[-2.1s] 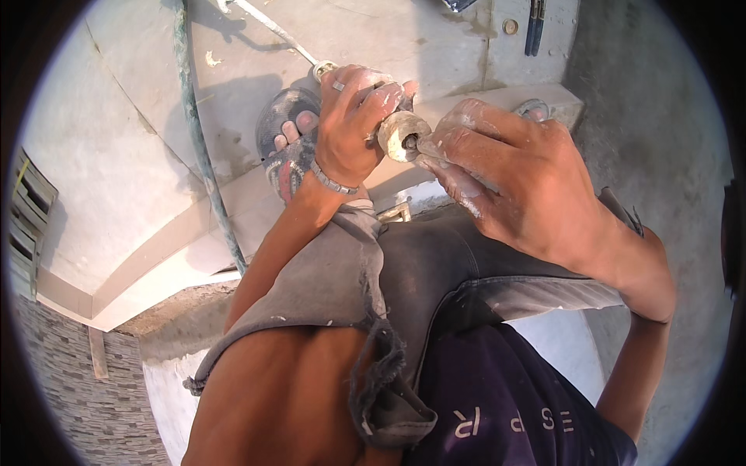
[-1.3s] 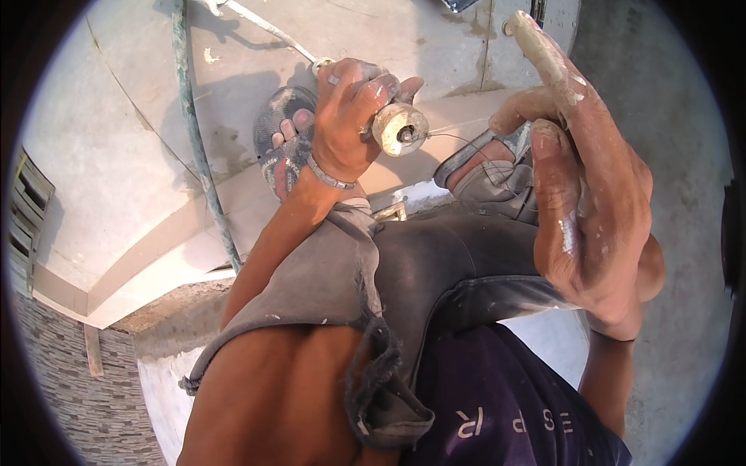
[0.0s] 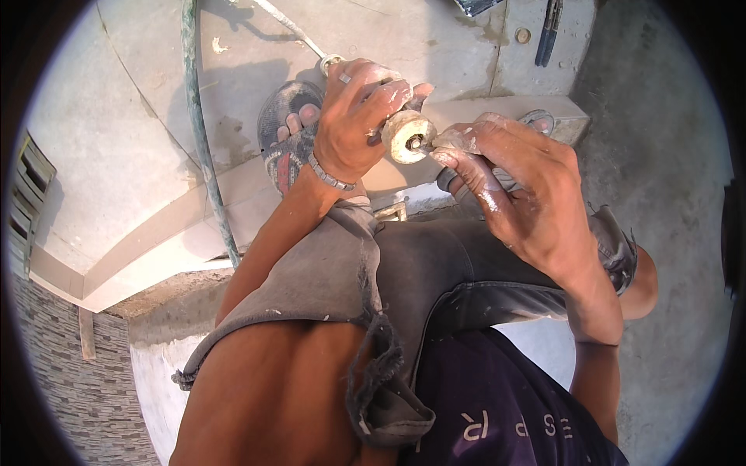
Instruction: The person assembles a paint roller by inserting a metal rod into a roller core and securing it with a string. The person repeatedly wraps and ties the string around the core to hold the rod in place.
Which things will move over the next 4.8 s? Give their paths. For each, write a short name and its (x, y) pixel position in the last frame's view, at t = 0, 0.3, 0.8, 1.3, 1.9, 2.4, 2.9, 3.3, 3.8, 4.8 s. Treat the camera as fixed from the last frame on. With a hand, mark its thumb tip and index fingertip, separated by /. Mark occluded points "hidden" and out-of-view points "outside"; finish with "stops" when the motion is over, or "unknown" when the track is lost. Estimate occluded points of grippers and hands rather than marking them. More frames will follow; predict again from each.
paint roller with paint-crusted handle: (401, 132) (401, 135) (402, 116) (399, 124) (400, 114) (391, 126) (402, 125) (404, 125) (401, 124) (393, 115)
thin wire-like string: (434, 149) (431, 155) (431, 132) (435, 152) (429, 132) (418, 143) (451, 161) (428, 136) (445, 181) (486, 162)
left hand: (427, 125)/(408, 91) (419, 116)/(414, 94) (419, 105)/(417, 80) (409, 104)/(400, 79) (408, 94)/(398, 69) (403, 98)/(395, 77) (416, 110)/(411, 84) (418, 108)/(417, 82) (408, 99)/(403, 77) (418, 100)/(401, 76)
right hand: (455, 168)/(455, 146) (457, 185)/(458, 168) (457, 176)/(457, 163) (455, 177)/(465, 169) (443, 162)/(457, 143) (449, 179)/(424, 156) (470, 147)/(473, 123) (432, 158)/(464, 149) (449, 192)/(451, 174) (489, 163)/(489, 140)

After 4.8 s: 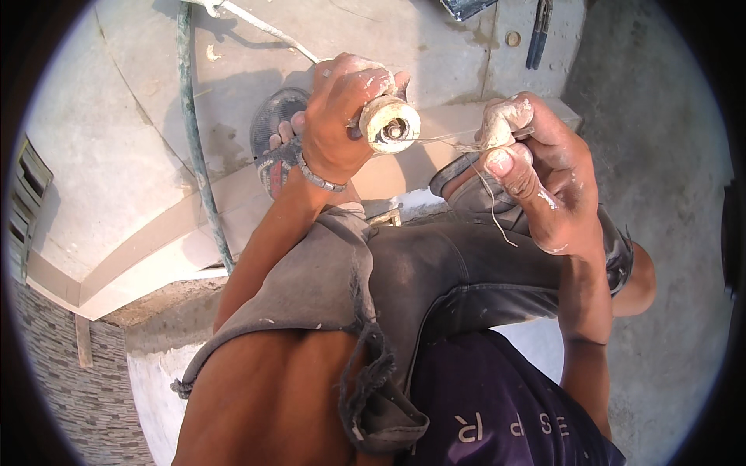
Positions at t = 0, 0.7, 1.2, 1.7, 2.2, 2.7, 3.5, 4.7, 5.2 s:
paint roller with paint-crusted handle: (384, 120) (373, 120) (388, 127) (388, 122) (396, 128) (378, 126) (378, 113) (387, 129) (395, 135)
thin wire-like string: (476, 163) (452, 171) (456, 172) (456, 168) (439, 145) (403, 137) (390, 171) (412, 207) (421, 151)
left hand: (408, 104)/(390, 80) (399, 101)/(380, 74) (406, 110)/(394, 84) (396, 100)/(392, 75) (414, 112)/(396, 84) (409, 124)/(376, 80) (404, 91)/(382, 74) (405, 121)/(387, 85) (410, 121)/(396, 92)
right hand: (479, 164)/(478, 142) (520, 245)/(520, 229) (463, 114)/(475, 127) (398, 71)/(401, 45) (446, 148)/(457, 153) (423, 143)/(430, 115) (412, 192)/(416, 177) (424, 163)/(436, 137) (442, 154)/(453, 150)

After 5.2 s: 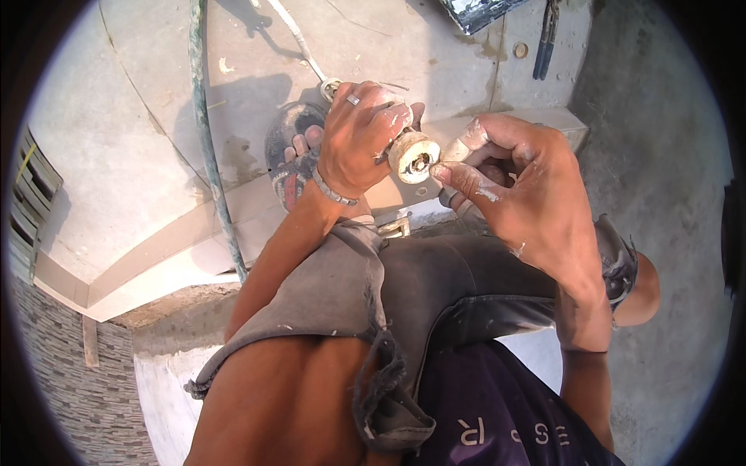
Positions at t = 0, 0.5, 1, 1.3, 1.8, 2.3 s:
paint roller with paint-crusted handle: (407, 151) (420, 123) (422, 115) (419, 117) (416, 117) (405, 113)
thin wire-like string: (432, 170) (446, 130) (444, 130) (443, 130) (441, 130) (429, 121)
left hand: (421, 137)/(408, 111) (430, 115)/(425, 90) (429, 108)/(418, 83) (427, 106)/(416, 79) (428, 109)/(412, 76) (419, 108)/(398, 78)
right hand: (452, 173)/(463, 169) (462, 132)/(473, 123) (436, 169)/(438, 137) (485, 198)/(452, 141) (461, 137)/(482, 135) (454, 135)/(464, 81)

